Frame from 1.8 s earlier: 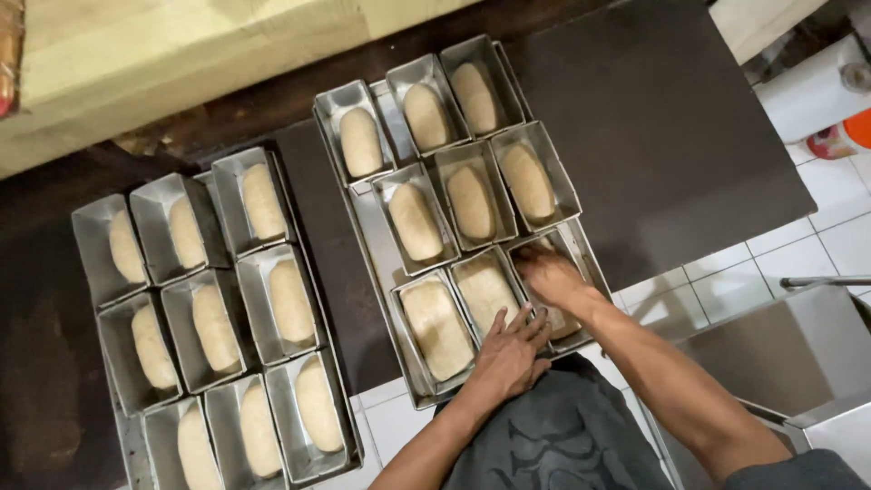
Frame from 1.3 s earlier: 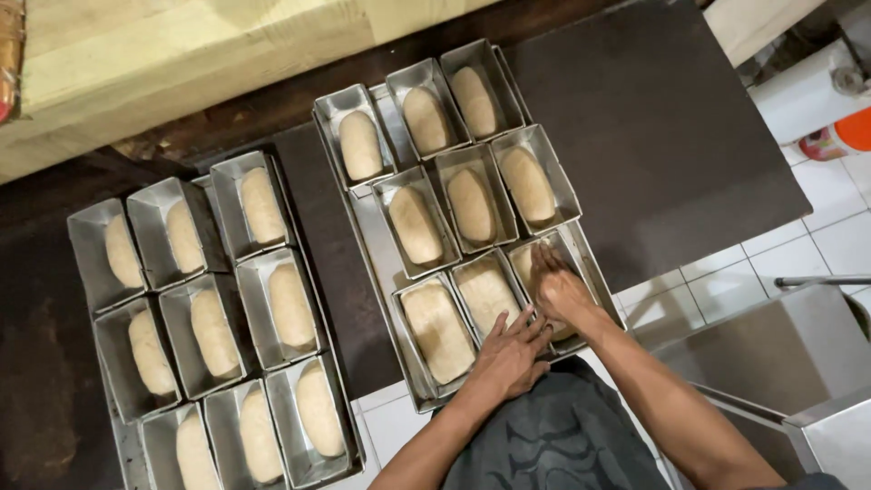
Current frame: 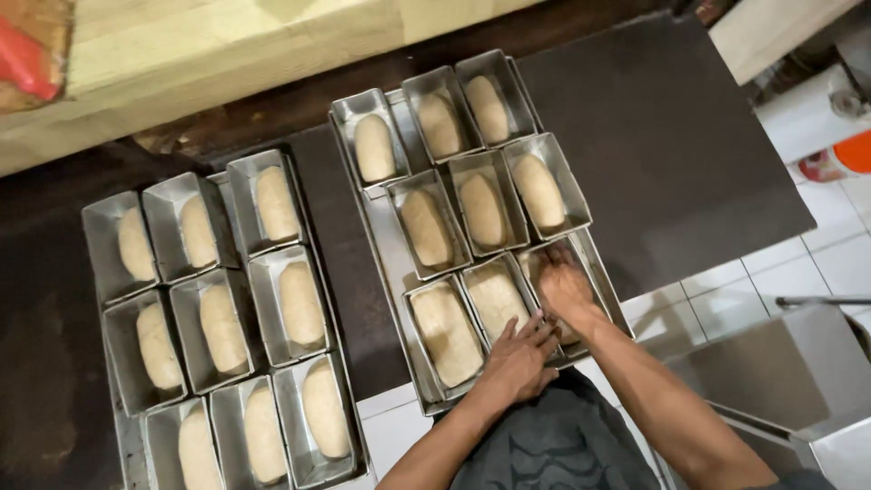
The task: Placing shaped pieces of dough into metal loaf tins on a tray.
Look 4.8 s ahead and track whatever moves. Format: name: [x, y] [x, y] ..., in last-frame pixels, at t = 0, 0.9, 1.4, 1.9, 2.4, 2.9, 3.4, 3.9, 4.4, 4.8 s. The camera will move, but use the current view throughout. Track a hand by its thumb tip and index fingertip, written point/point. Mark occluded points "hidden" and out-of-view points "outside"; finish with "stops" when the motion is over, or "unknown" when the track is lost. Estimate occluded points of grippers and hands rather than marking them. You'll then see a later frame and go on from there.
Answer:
metal loaf tin with dough: [445, 335] [445, 335] [424, 353] [469, 409] [484, 381] [487, 316] [500, 306] stops
metal loaf tin with dough: [499, 305] [499, 305] [471, 319] [476, 329] [409, 373] [431, 337] [446, 329] stops
metal loaf tin with dough: [563, 295] [563, 295] [540, 306] [555, 309] [536, 311] [550, 302] [563, 294] stops
left hand: [553, 374]/[557, 330] [461, 343]/[463, 343] [461, 351]/[453, 356] [470, 376]/[469, 380] [461, 371]/[448, 382] [464, 314]/[456, 318] [560, 358]/[549, 328] [555, 368]/[557, 328] stops
right hand: [548, 275]/[543, 250] [525, 316]/[508, 318] [536, 333]/[522, 328] [540, 321]/[533, 311] [522, 295]/[528, 287] [566, 280]/[575, 277] [533, 277]/[519, 259] [537, 269]/[529, 258] [546, 266]/[547, 258] [542, 273]/[527, 256]

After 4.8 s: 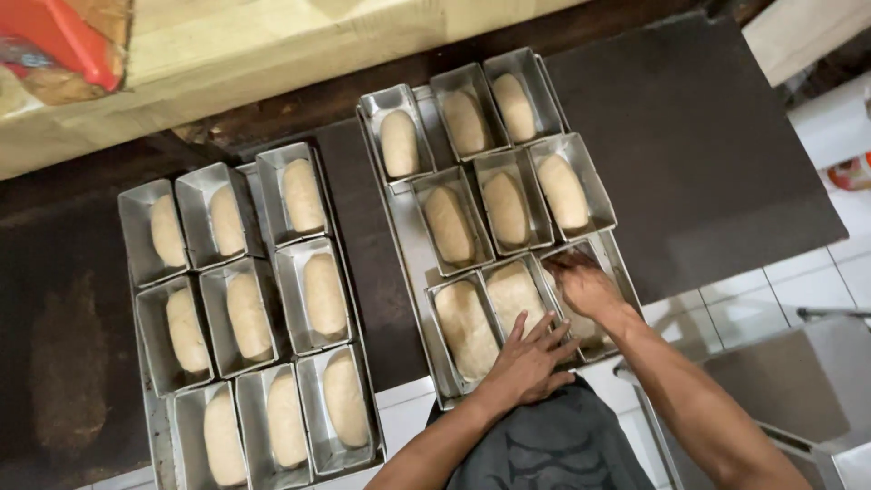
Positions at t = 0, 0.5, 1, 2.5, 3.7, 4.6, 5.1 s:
left hand: [569, 381]/[576, 342] [512, 380]/[507, 339] [512, 381]/[501, 336] [435, 347]/[428, 326] [437, 345]/[432, 324] [438, 346]/[431, 328] [433, 344]/[427, 322]
right hand: [560, 280]/[545, 263] [500, 283]/[499, 276] [506, 288]/[500, 275] [455, 314]/[448, 299] [475, 303]/[473, 294] [478, 359]/[480, 355] [453, 317]/[453, 305]

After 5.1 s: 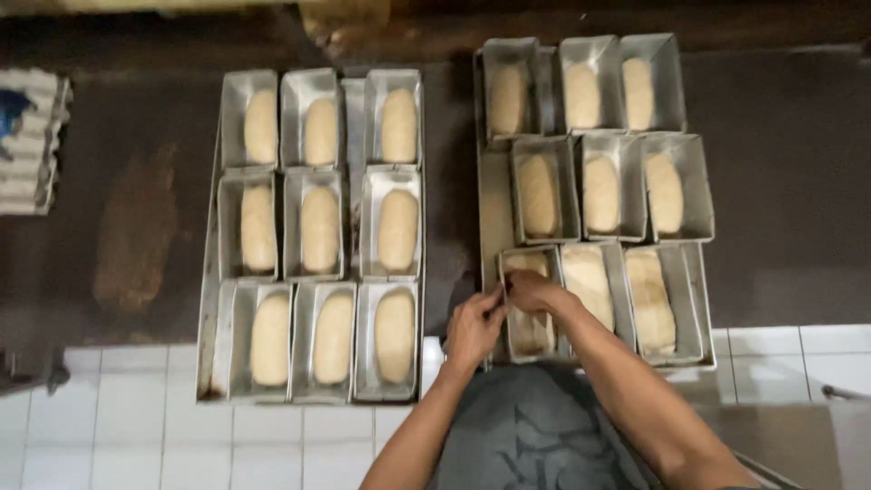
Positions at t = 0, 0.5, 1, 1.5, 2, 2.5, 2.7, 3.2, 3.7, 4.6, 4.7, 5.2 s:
left hand: [505, 312]/[502, 289] [503, 308]/[499, 286] [505, 308]/[501, 288] [503, 306]/[500, 287] [503, 305]/[499, 286] [503, 304]/[499, 286] [506, 308]/[503, 287] [503, 309]/[501, 290] [504, 310]/[501, 294] [569, 329]/[565, 291] [565, 329]/[562, 292] [562, 333]/[561, 294]
right hand: [508, 293]/[510, 282] [520, 308]/[527, 307] [510, 305]/[512, 301] [517, 298]/[523, 297] [516, 330]/[522, 333] [510, 345]/[510, 327] [506, 308]/[511, 306] [510, 279]/[518, 281] [518, 350]/[525, 347] [554, 284]/[550, 286] [565, 301]/[566, 301] [565, 347]/[569, 341]

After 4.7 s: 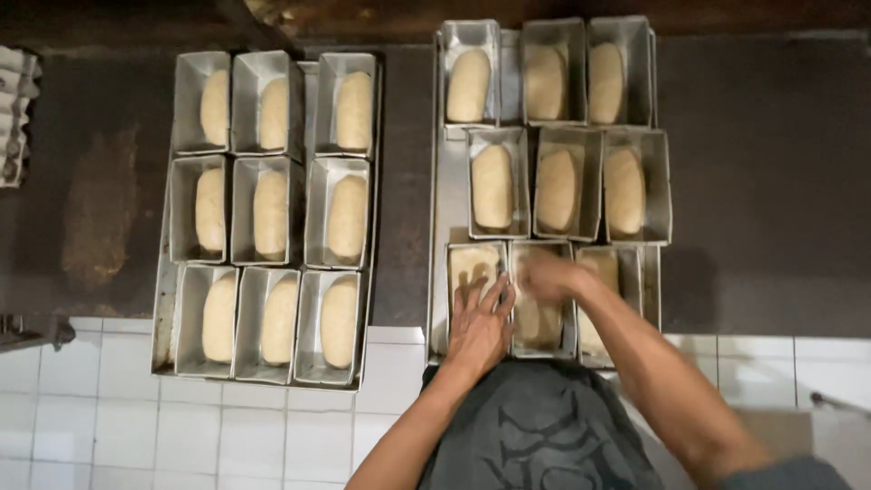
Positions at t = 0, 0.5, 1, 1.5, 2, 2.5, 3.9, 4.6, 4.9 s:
left hand: [512, 325]/[512, 288] [510, 329]/[511, 289] [511, 327]/[510, 288] [510, 326]/[511, 287] [511, 327]/[510, 288] [510, 327]/[511, 288] [538, 332]/[530, 283] [582, 345]/[584, 286] [581, 345]/[585, 287]
right hand: [535, 291]/[537, 290] [523, 340]/[531, 332] [521, 276]/[520, 273] [524, 293]/[533, 293] [544, 305]/[549, 302] [533, 326]/[542, 326] [582, 289]/[586, 291] [571, 278]/[574, 272] [585, 314]/[589, 311]

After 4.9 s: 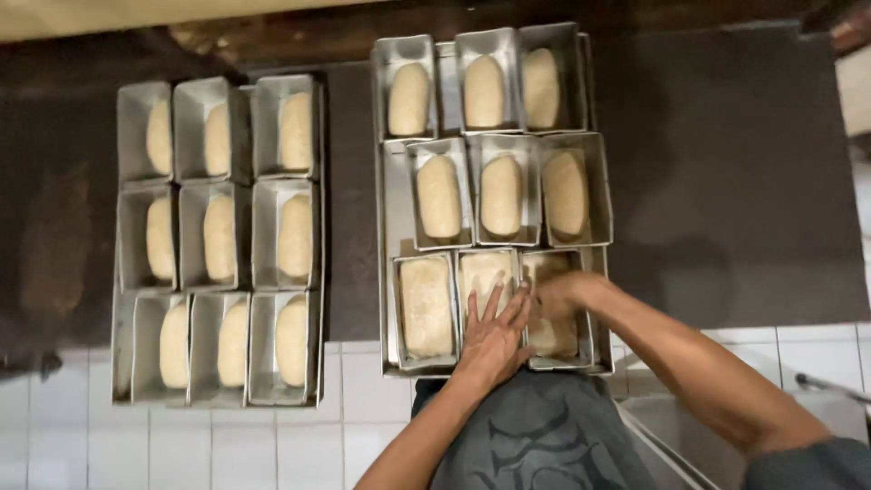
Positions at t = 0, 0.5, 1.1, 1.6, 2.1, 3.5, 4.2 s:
metal loaf tin with dough: [425, 309] [425, 309] [425, 309] [425, 309] [425, 309] [425, 309] [413, 326]
metal loaf tin with dough: [555, 308] [555, 308] [555, 308] [555, 308] [555, 308] [555, 308] [575, 315]
left hand: [532, 347]/[529, 289] [533, 347]/[530, 288] [533, 347]/[528, 288] [536, 348]/[531, 286] [532, 347]/[531, 284] [452, 306]/[463, 291] [442, 318]/[438, 318]
right hand: [548, 311]/[554, 307] [547, 347]/[554, 338] [531, 285]/[530, 279] [542, 285]/[542, 278] [549, 340]/[553, 334] [537, 301]/[535, 292] [565, 320]/[571, 319]

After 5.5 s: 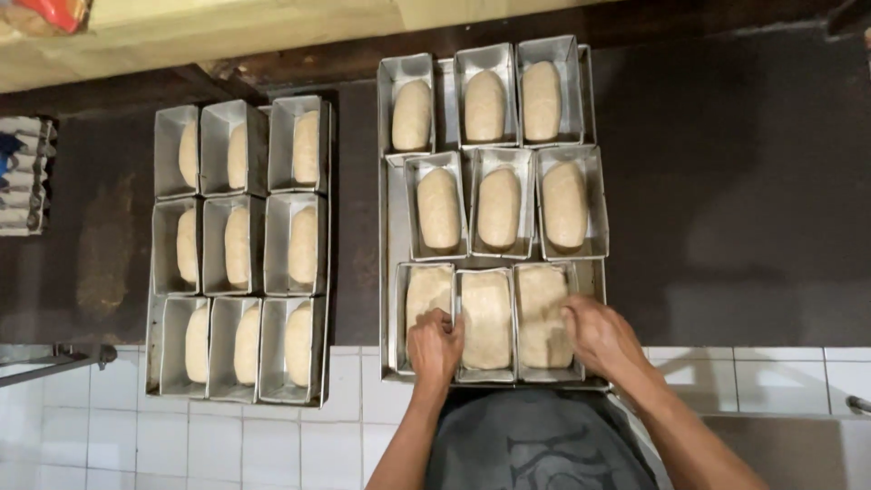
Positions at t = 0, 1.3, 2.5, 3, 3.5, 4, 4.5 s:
left hand: [459, 315]/[448, 322] [513, 351]/[514, 314] [456, 325]/[454, 313] [455, 325]/[452, 312] [455, 326]/[449, 313] [418, 319]/[415, 307] [387, 313]/[387, 302]
right hand: [568, 312]/[566, 301] [526, 306]/[526, 302] [486, 320]/[497, 315] [494, 349]/[500, 345] [485, 315]/[492, 308] [491, 299]/[497, 301] [436, 287]/[442, 286]

